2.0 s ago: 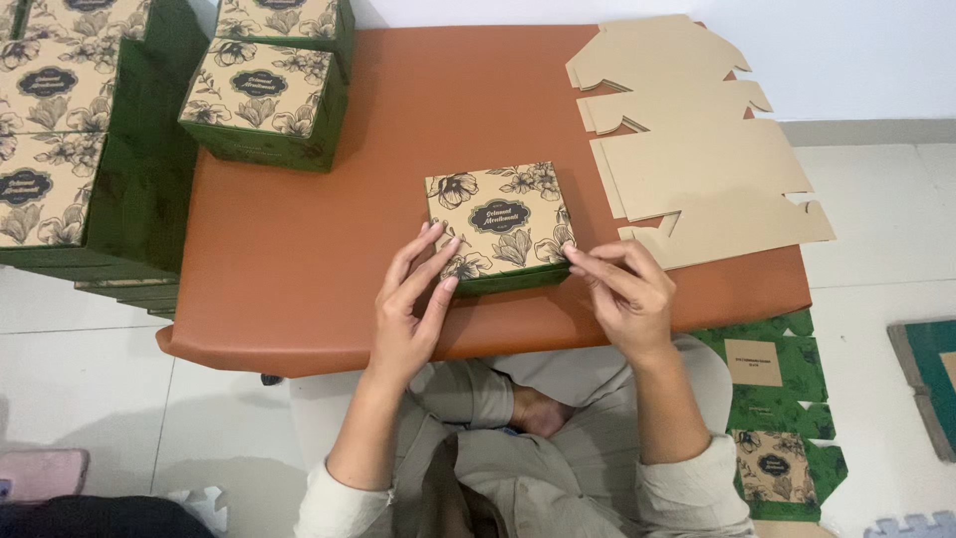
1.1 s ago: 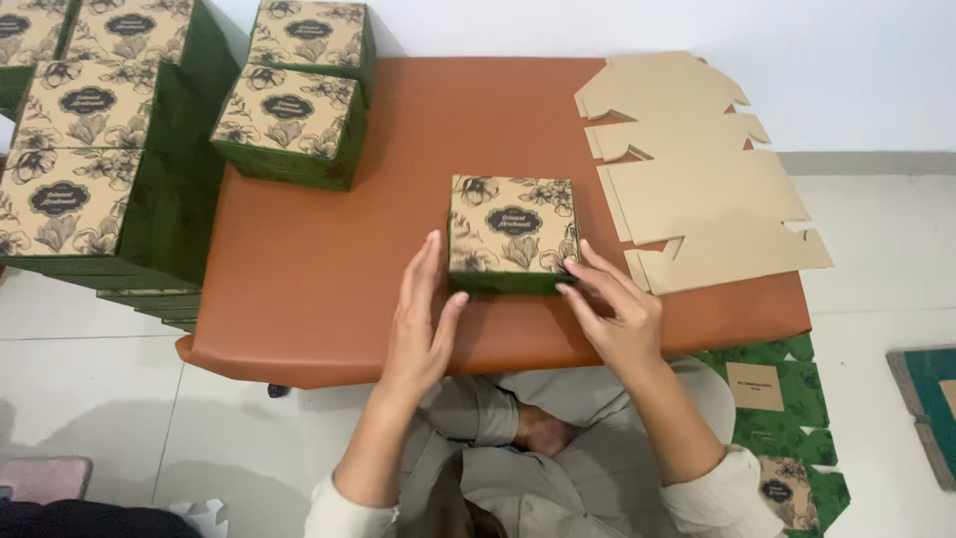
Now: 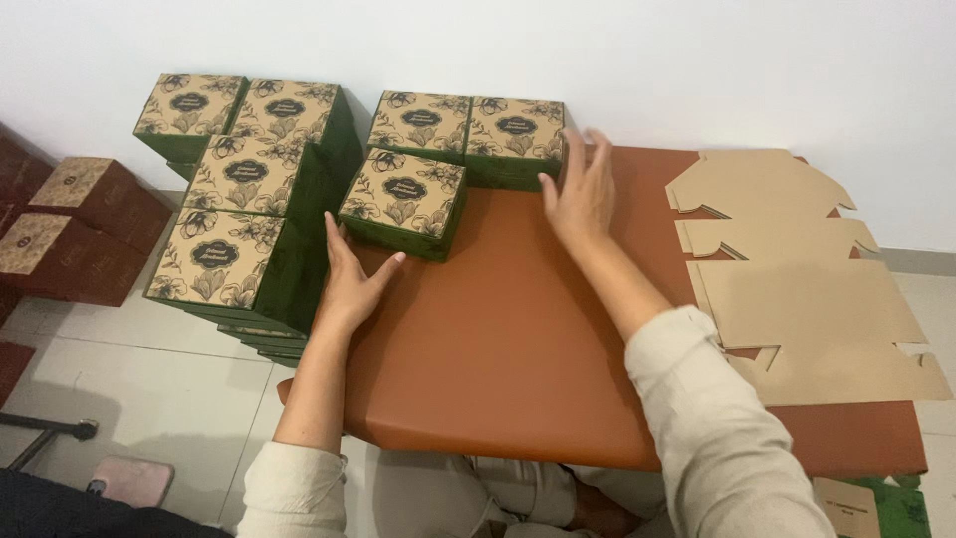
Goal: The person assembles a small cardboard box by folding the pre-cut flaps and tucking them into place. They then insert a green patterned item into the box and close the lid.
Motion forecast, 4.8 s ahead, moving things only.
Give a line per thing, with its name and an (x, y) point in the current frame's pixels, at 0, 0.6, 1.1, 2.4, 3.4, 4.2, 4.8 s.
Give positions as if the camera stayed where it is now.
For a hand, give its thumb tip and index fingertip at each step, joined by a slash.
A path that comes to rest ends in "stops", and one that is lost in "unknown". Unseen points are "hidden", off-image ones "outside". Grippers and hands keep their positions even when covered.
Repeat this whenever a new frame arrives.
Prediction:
green box with floral kraft lid: (403, 200) (427, 161) (413, 90) (440, 116) stops
flat die-cut cardboard box blank: (799, 276) (799, 276) (799, 276) (799, 276) (805, 284) (796, 276) (600, 364)
left hand: (406, 259)/(328, 216) (394, 235)/(362, 189) (380, 131)/(354, 105) (530, 403)/(531, 356) (528, 399)/(529, 353) (528, 398)/(528, 350) (506, 429)/(507, 372)
right hand: (545, 173)/(565, 132) (468, 217)/(492, 147) (452, 133)/(470, 83) (747, 418)/(754, 385) (753, 410)/(764, 374) (834, 383)/(834, 379) (808, 509)/(815, 498)

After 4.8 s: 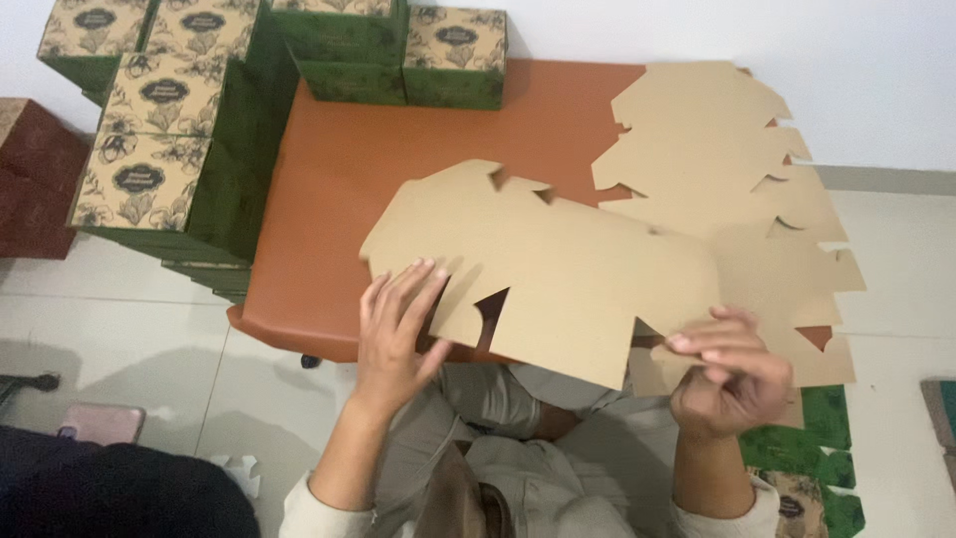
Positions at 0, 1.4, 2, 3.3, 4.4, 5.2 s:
flat die-cut cardboard box blank: (538, 269) (463, 264) (455, 262) (457, 240) (457, 248) (462, 247)
left hand: (449, 335)/(443, 276) (408, 331)/(423, 308) (475, 324)/(471, 312) (443, 306)/(464, 304) (561, 355)/(562, 306) (428, 373)/(423, 294)
right hand: (707, 369)/(715, 360) (520, 411)/(520, 334) (535, 315)/(531, 308) (575, 366)/(567, 328) (568, 294)/(614, 245) (656, 292)/(635, 259)

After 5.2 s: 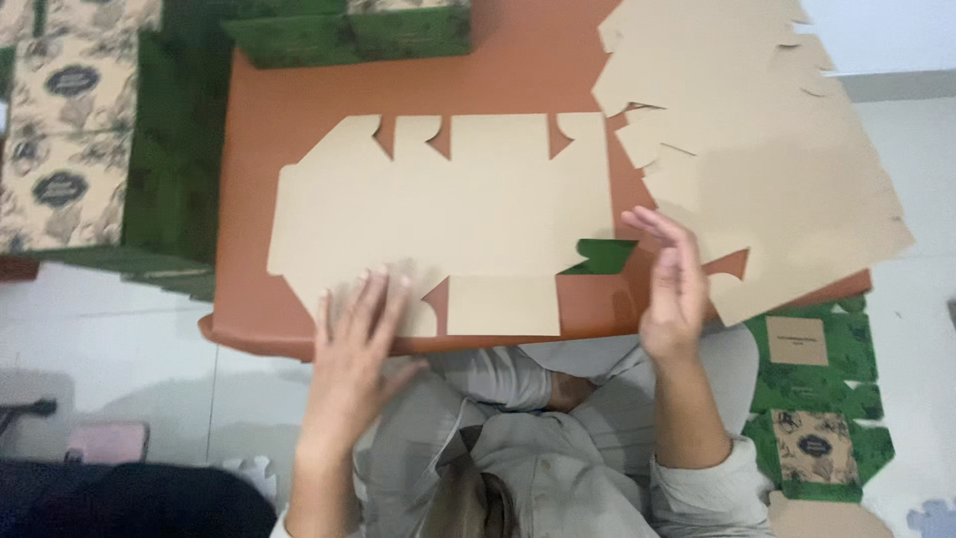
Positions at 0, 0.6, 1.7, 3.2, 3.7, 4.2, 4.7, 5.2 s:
flat die-cut cardboard box blank: (445, 220) (448, 228) (447, 211) (447, 226) (450, 226) (453, 222) (445, 293) (511, 261)
left hand: (423, 365)/(403, 281) (430, 353)/(412, 296) (404, 280)/(385, 281) (313, 285)/(301, 281) (315, 284)/(282, 268) (314, 297)/(289, 287) (395, 482)/(396, 429) (420, 371)/(430, 314)
right hand: (671, 253)/(643, 214) (488, 360)/(482, 298) (425, 277)/(442, 237) (378, 276)/(387, 272) (343, 285)/(377, 214) (381, 293)/(377, 241) (558, 357)/(514, 367) (654, 205)/(616, 241)

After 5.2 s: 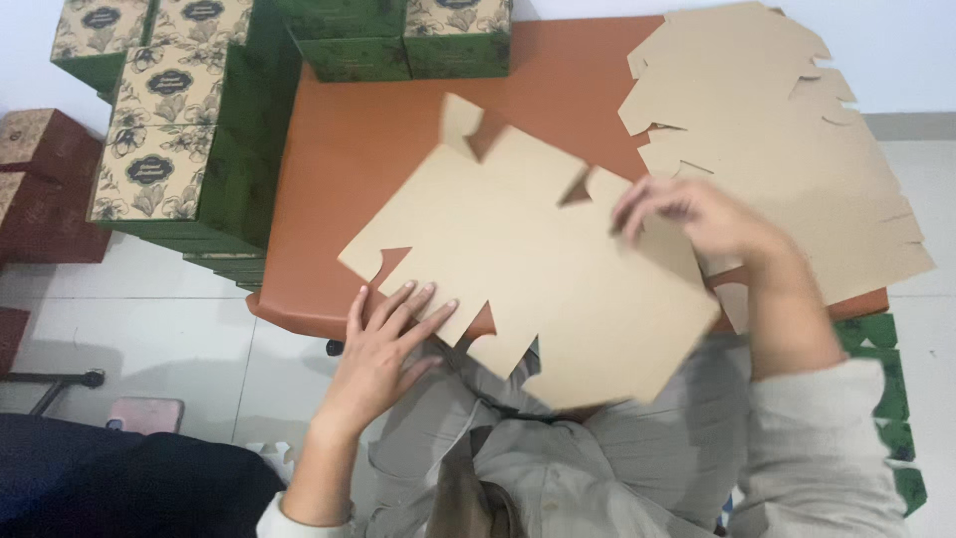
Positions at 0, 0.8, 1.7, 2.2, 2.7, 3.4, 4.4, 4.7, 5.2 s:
flat die-cut cardboard box blank: (530, 262) (501, 231) (495, 222) (494, 219) (496, 222) (494, 220) (488, 217) (489, 221) (495, 228)
left hand: (439, 361)/(453, 305) (478, 304)/(482, 268) (542, 282)/(522, 280) (537, 276)/(520, 277) (518, 352)/(522, 277) (478, 280)/(495, 271) (486, 270)/(483, 248) (488, 275)/(482, 251) (444, 358)/(441, 268)
right hand: (666, 217)/(630, 248) (617, 329)/(601, 310) (591, 272)/(603, 259) (576, 280)/(614, 223) (630, 285)/(628, 226) (518, 313)/(518, 284) (499, 270)/(550, 203) (537, 269)/(547, 213) (552, 292)/(523, 282)

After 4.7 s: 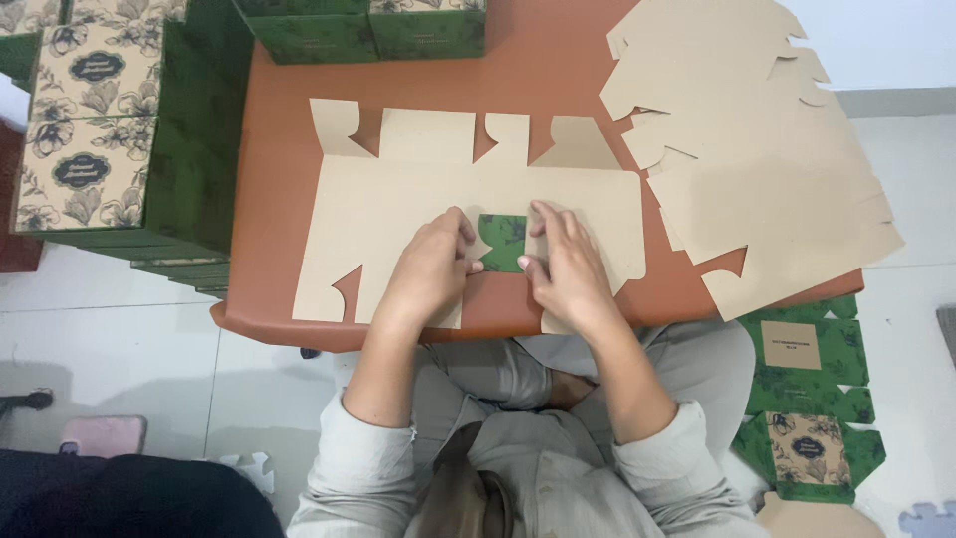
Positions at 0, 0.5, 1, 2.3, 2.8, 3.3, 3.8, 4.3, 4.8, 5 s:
flat die-cut cardboard box blank: (474, 212) (483, 221) (492, 225) (490, 223) (490, 226) (491, 221) (500, 226) (502, 227) stops
left hand: (475, 270)/(467, 245) (434, 360)/(426, 266) (378, 316)/(414, 292) (387, 282)/(374, 247) (388, 294)/(372, 248) (374, 357)/(346, 248) (329, 315)/(357, 299) (340, 294)/(338, 288) (348, 279)/(328, 282) (349, 273)/(327, 279)
right hand: (525, 261)/(534, 202) (545, 285)/(514, 278) (486, 324)/(463, 279) (480, 277)/(485, 218) (468, 278)/(488, 219) (461, 284)/(452, 243) (455, 371)/(445, 311) (381, 293)/(382, 291) (376, 275)/(386, 274) (376, 274)/(387, 269)

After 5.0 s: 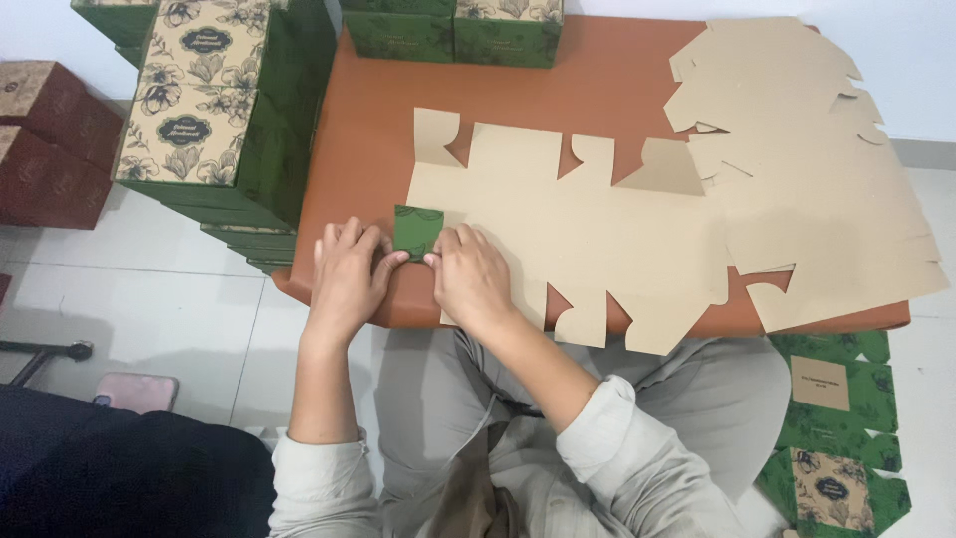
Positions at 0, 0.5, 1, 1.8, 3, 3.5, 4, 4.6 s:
flat die-cut cardboard box blank: (563, 232) (562, 233) (563, 233) (562, 235) (530, 207) (538, 202) (541, 190) (533, 188)
left hand: (407, 256)/(385, 260) (404, 257)/(378, 265) (391, 252)/(373, 254) (398, 261)/(377, 248) (450, 335)/(452, 323) (488, 317)/(509, 295) (501, 294)/(504, 292) (494, 247)/(508, 222)
right hand: (432, 261)/(442, 257) (421, 260)/(441, 248) (437, 257)/(439, 241) (427, 264)/(440, 211) (610, 316)/(578, 312) (595, 322)/(573, 311) (586, 286)/(581, 290) (576, 250)/(572, 224)

